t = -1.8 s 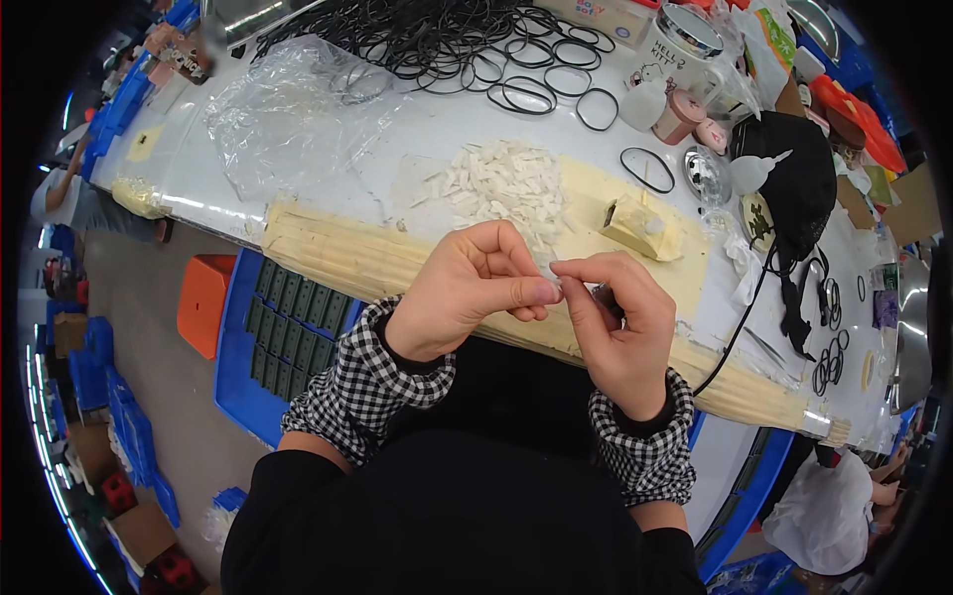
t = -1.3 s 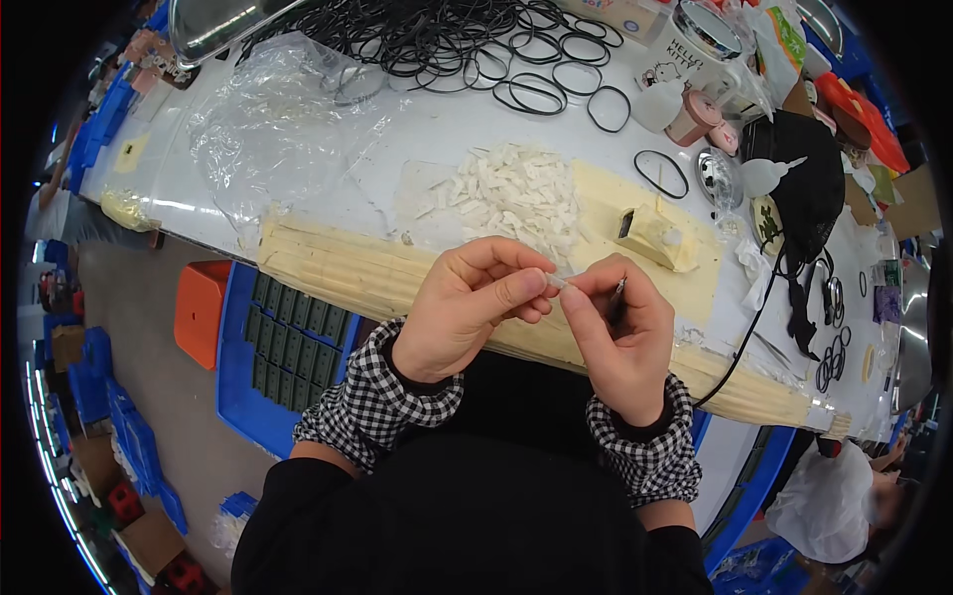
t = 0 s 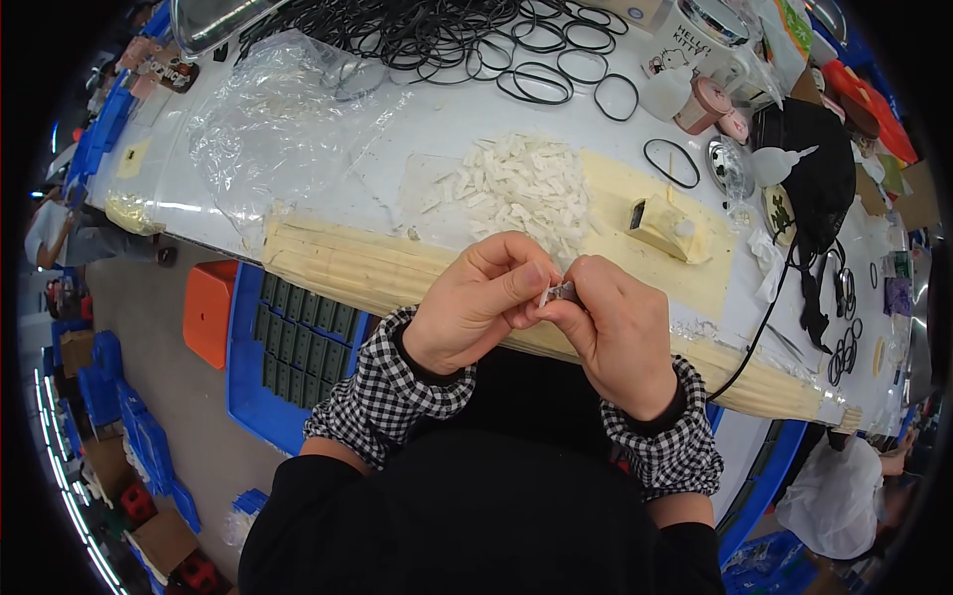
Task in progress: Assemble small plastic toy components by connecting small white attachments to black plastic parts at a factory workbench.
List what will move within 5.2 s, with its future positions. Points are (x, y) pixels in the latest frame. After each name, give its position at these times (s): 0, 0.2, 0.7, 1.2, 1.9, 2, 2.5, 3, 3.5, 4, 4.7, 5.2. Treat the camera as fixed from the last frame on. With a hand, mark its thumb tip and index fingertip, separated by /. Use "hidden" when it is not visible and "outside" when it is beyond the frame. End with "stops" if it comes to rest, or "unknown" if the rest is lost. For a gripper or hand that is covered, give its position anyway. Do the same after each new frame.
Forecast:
small metal trimming blade: (564, 292) (561, 295) (561, 294) (559, 294) (561, 297) (560, 295) (574, 298) (599, 268) (602, 299) (600, 305) (570, 283) (569, 283)
small white plastic piece: hidden hidden hidden hidden hidden hidden hidden hidden (569, 268) (551, 275) (550, 284) (550, 285)
left hand: (534, 264)/(544, 273) (532, 265)/(542, 271) (530, 266)/(541, 275) (529, 267)/(538, 273) (529, 267)/(540, 276) (529, 267)/(540, 276) (527, 257)/(530, 266) (475, 221)/(505, 226) (550, 260)/(564, 252) (539, 248)/(561, 257) (538, 255)/(560, 265) (538, 255)/(557, 267)
right hand: (530, 314)/(570, 295) (528, 317)/(570, 296) (529, 315)/(569, 296) (527, 315)/(566, 294) (529, 317)/(567, 295) (529, 315)/(566, 297) (554, 301)/(583, 293) (593, 276)/(601, 265) (572, 285)/(586, 273) (555, 298)/(574, 280) (537, 303)/(580, 289) (536, 301)/(579, 288)

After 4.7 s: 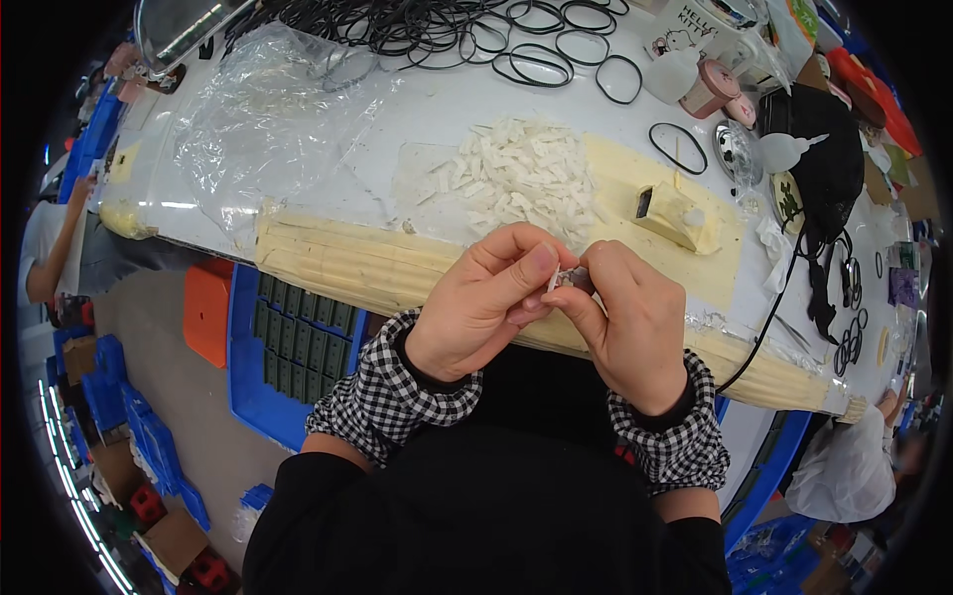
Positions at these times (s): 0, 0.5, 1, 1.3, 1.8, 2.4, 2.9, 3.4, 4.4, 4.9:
small metal trimming blade: (575, 277) (574, 277) (575, 279) (575, 279) (578, 280) (575, 281) (638, 259) (596, 259) (623, 275) (580, 274)
small white plastic piece: (554, 278) (554, 280) (554, 280) (555, 281) (556, 283) (553, 283) (511, 244) (490, 250) hidden hidden
right hand: (540, 298)/(585, 282) (539, 297)/(584, 281) (539, 299)/(582, 280) (539, 300)/(583, 282) (539, 303)/(581, 281) (539, 301)/(587, 284) (610, 258)/(629, 258) (596, 269)/(602, 254) (572, 277)/(594, 259) (548, 289)/(597, 279)

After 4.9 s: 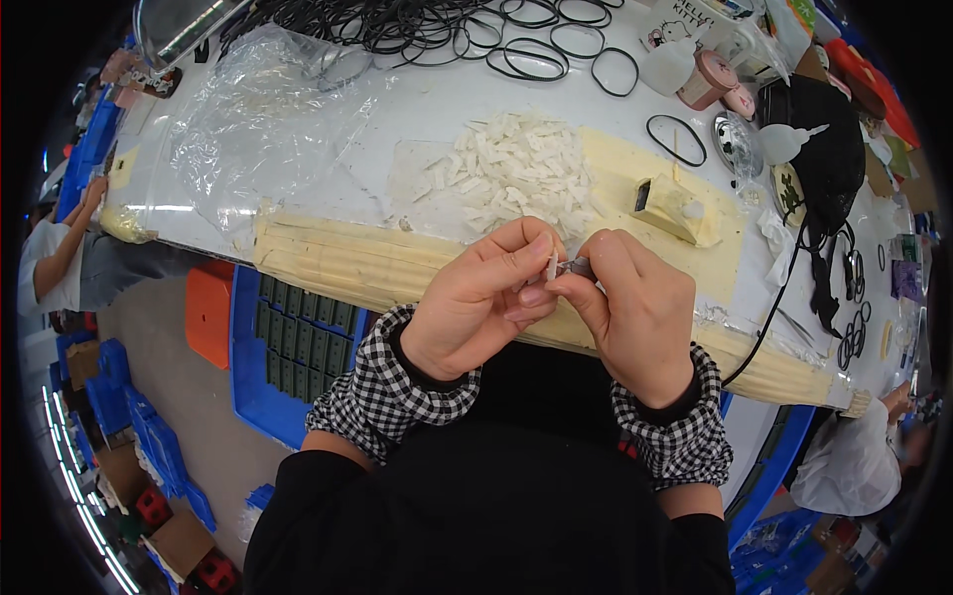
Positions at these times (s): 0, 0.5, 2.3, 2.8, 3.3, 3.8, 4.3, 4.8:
small metal trimming blade: (576, 268) hidden (575, 273) (616, 261) (653, 251) (591, 246) (604, 269) (572, 275)
small white plastic piece: (551, 266) (551, 269) (550, 276) (550, 275) (505, 232) (482, 248) hidden hidden
small white plastic piece: hidden hidden hidden hidden hidden hidden (556, 256) (546, 277)
left hand: (537, 236)/(549, 252) (535, 239)/(547, 256) (537, 244)/(546, 262) (538, 243)/(548, 261) (491, 211)/(510, 228) (479, 206)/(511, 199) (540, 235)/(550, 243) (533, 245)/(548, 267)

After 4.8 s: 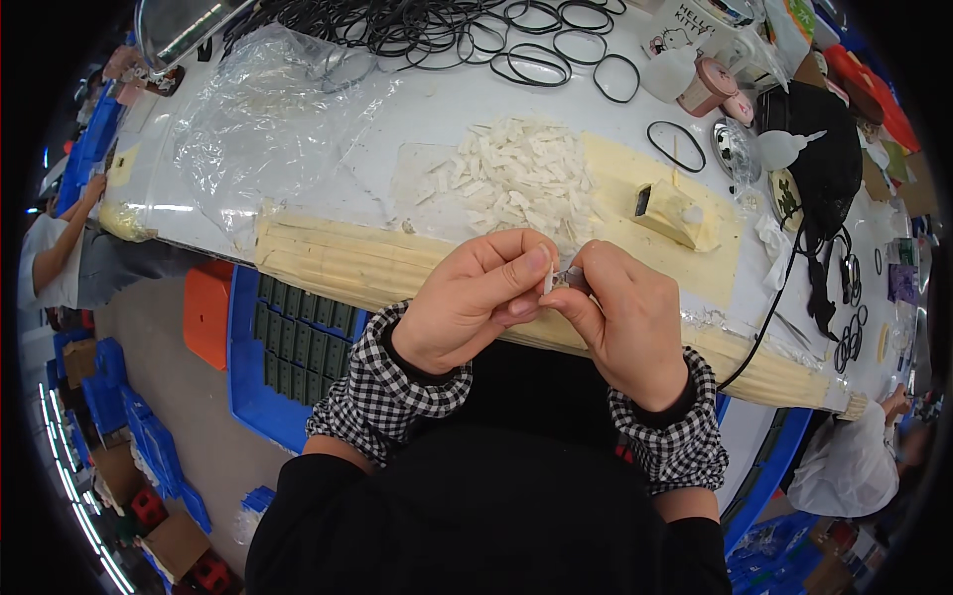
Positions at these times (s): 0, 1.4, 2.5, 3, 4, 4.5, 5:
small metal trimming blade: (573, 278) (574, 284) (574, 292) (630, 256) (612, 281) (596, 271) (567, 282)
small white plastic piece: (548, 280) (551, 286) (553, 290) (530, 267) hidden hidden hidden
small white plastic piece: hidden hidden hidden hidden (555, 256) (542, 272) (542, 285)
left hand: (536, 248)/(550, 270) (541, 257)/(546, 274) (543, 261)/(547, 278) (522, 239)/(526, 263) (535, 241)/(556, 241) (528, 239)/(541, 259) (535, 247)/(536, 272)
right hand: (538, 300)/(583, 281) (539, 307)/(579, 286) (538, 313)/(581, 291) (594, 266)/(613, 256) (570, 270)/(580, 265) (550, 295)/(567, 277) (537, 301)/(579, 284)

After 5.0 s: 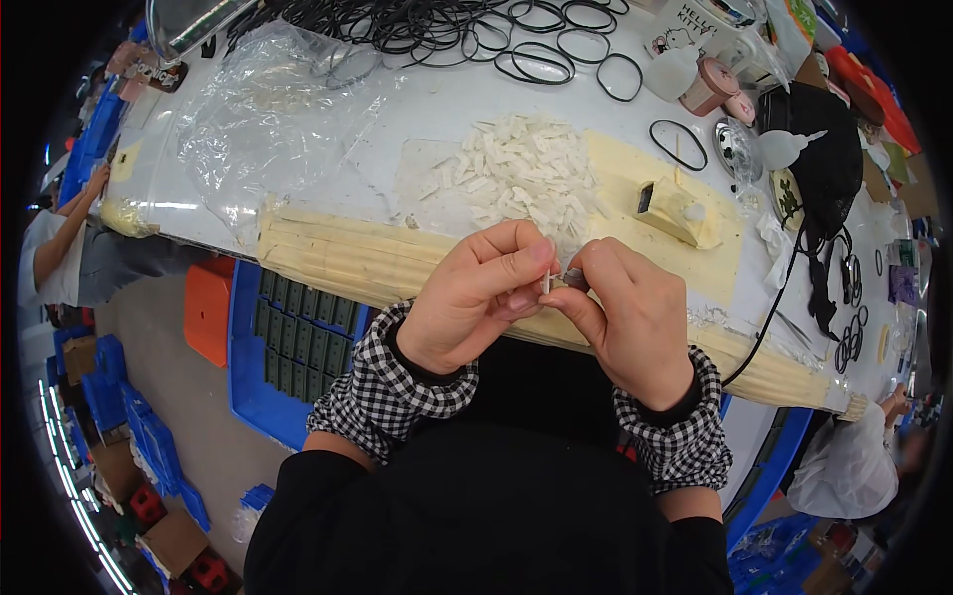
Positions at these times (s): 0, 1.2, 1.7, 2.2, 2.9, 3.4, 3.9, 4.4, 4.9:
small metal trimming blade: (572, 278) (565, 286) (565, 285) (563, 286) (563, 286) (592, 279) (590, 229) (599, 270) (577, 270)
right hand: (541, 297)/(583, 281) (539, 304)/(580, 288) (540, 303)/(580, 290) (540, 303)/(581, 287) (539, 303)/(581, 289) (562, 288)/(587, 281) (590, 237)/(595, 225) (568, 272)/(584, 258) (539, 292)/(583, 272)

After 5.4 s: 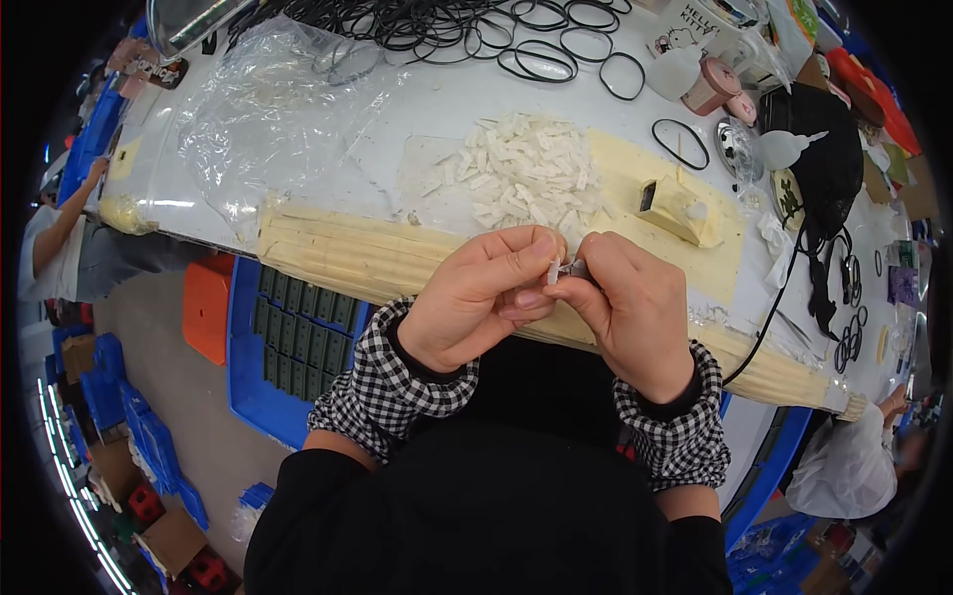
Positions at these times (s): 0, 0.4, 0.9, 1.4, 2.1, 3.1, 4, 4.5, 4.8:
small metal trimming blade: (575, 269) (574, 270) (573, 273) (575, 275) (581, 276) (601, 260) (628, 282) (618, 273) (584, 278)
small white plastic piece: hidden hidden hidden hidden hidden hidden (570, 259) (555, 269) (555, 277)
left hand: (541, 236)/(553, 267) (540, 237)/(549, 267) (534, 237)/(548, 267) (540, 238)/(550, 270) (536, 236)/(542, 261) (514, 211)/(528, 215) (550, 237)/(563, 248) (544, 238)/(559, 255) (545, 240)/(555, 261)
right hand: (543, 288)/(585, 272) (542, 291)/(585, 275) (541, 294)/(585, 276) (543, 294)/(588, 279) (553, 289)/(600, 279) (601, 271)/(603, 253) (579, 274)/(590, 267) (573, 276)/(584, 275) (546, 299)/(591, 282)

